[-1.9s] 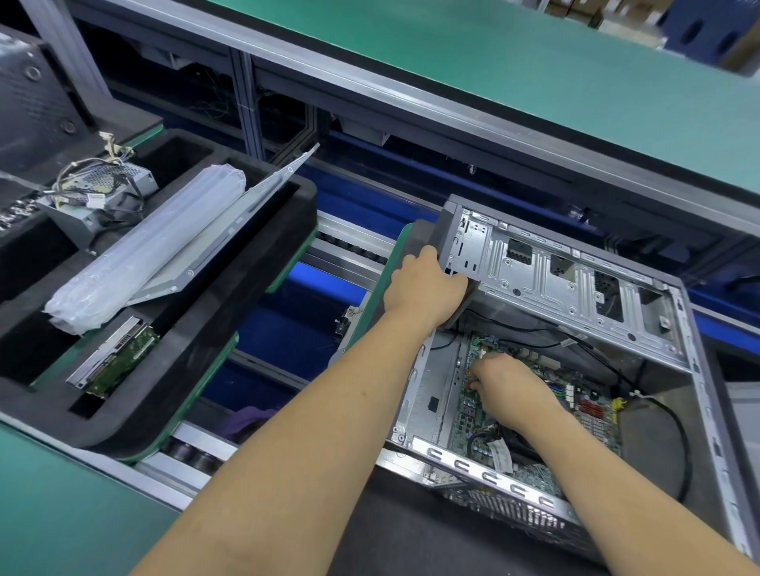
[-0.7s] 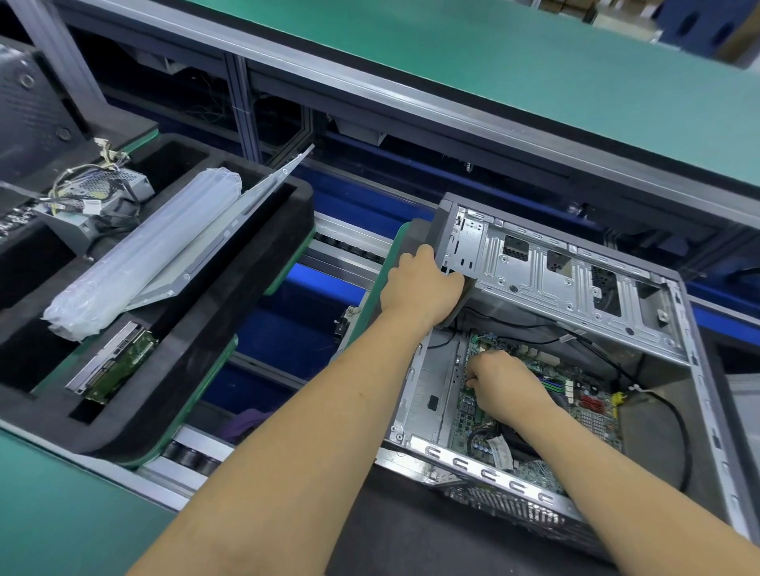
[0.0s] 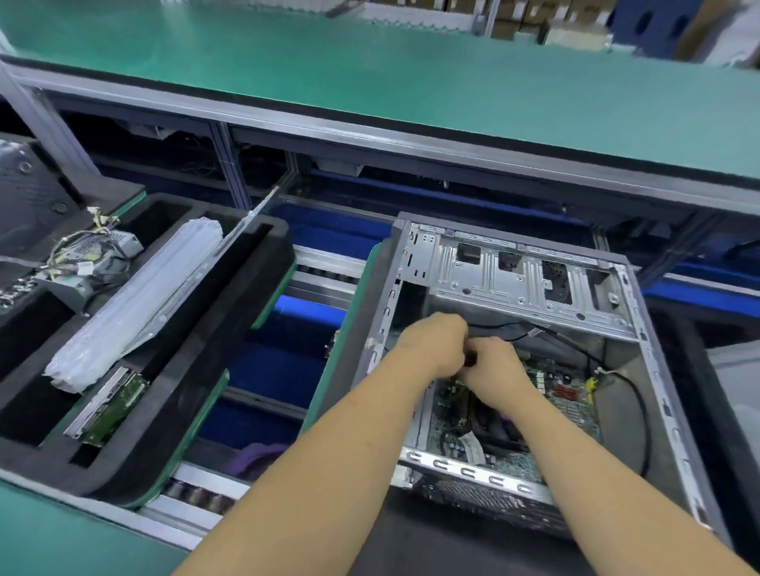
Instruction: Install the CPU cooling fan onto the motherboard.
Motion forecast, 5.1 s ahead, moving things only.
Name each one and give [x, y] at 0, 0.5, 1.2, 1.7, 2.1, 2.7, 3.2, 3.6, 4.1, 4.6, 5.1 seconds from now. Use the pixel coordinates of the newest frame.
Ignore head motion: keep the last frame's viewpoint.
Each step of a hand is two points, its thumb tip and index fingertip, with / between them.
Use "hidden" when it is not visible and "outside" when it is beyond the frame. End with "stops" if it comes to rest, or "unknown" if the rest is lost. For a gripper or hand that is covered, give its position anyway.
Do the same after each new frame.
left hand: [450, 343]/[455, 349] [441, 361]/[450, 362] [437, 363]/[443, 348] [413, 274]/[408, 251] [405, 271]/[396, 259] [398, 267]/[391, 256] stops
right hand: [460, 374]/[462, 378] [452, 367]/[455, 363] [458, 359]/[453, 359] [458, 376]/[462, 384] [460, 381]/[471, 394] [453, 381]/[465, 393] [452, 382]/[462, 391] [452, 381]/[462, 390] [451, 379]/[458, 388] [452, 382]/[465, 391] [450, 381]/[463, 392]

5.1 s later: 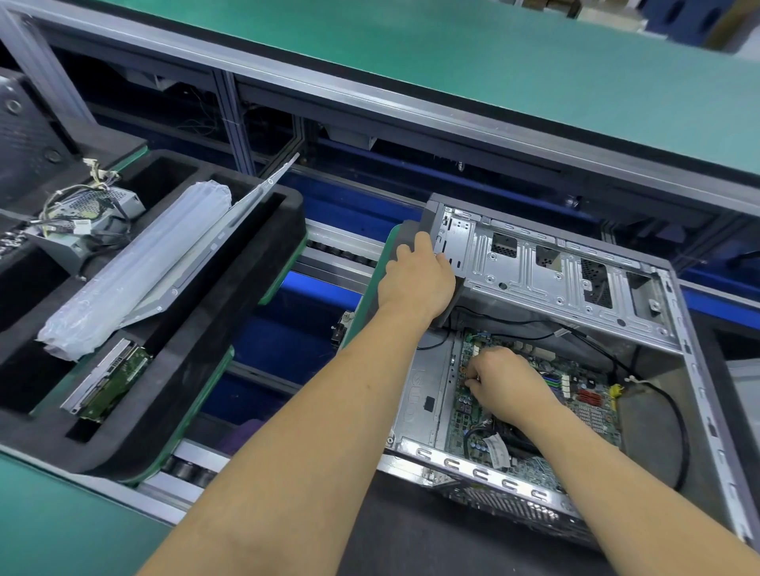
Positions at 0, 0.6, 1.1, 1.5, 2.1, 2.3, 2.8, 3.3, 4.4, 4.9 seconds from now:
right hand: [473, 378]/[486, 391] [469, 375]/[471, 381] [470, 378]/[476, 383] [471, 378]/[476, 384] [470, 377]/[476, 384] [471, 377]/[474, 380] [469, 376]/[473, 383] [469, 376]/[473, 382] [468, 376]/[470, 378] [466, 372]/[468, 376]

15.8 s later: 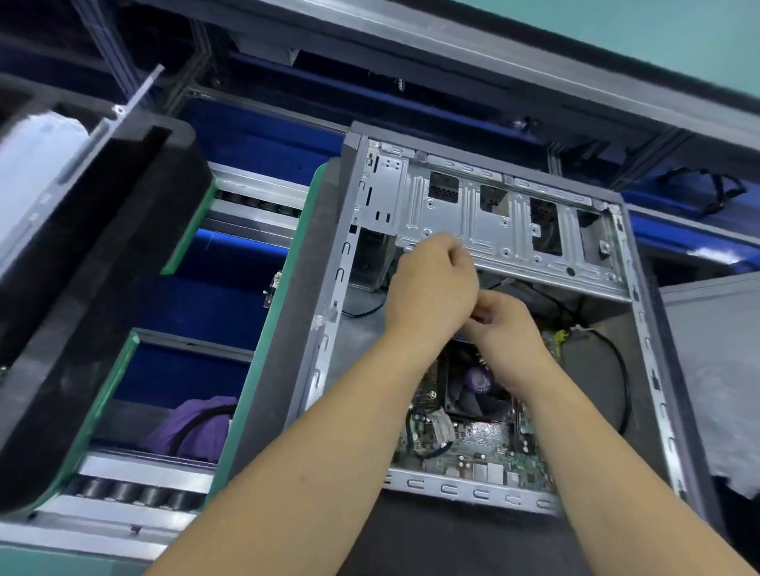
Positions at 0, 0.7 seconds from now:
left hand: [455, 249]/[464, 270] [446, 315]/[456, 308]

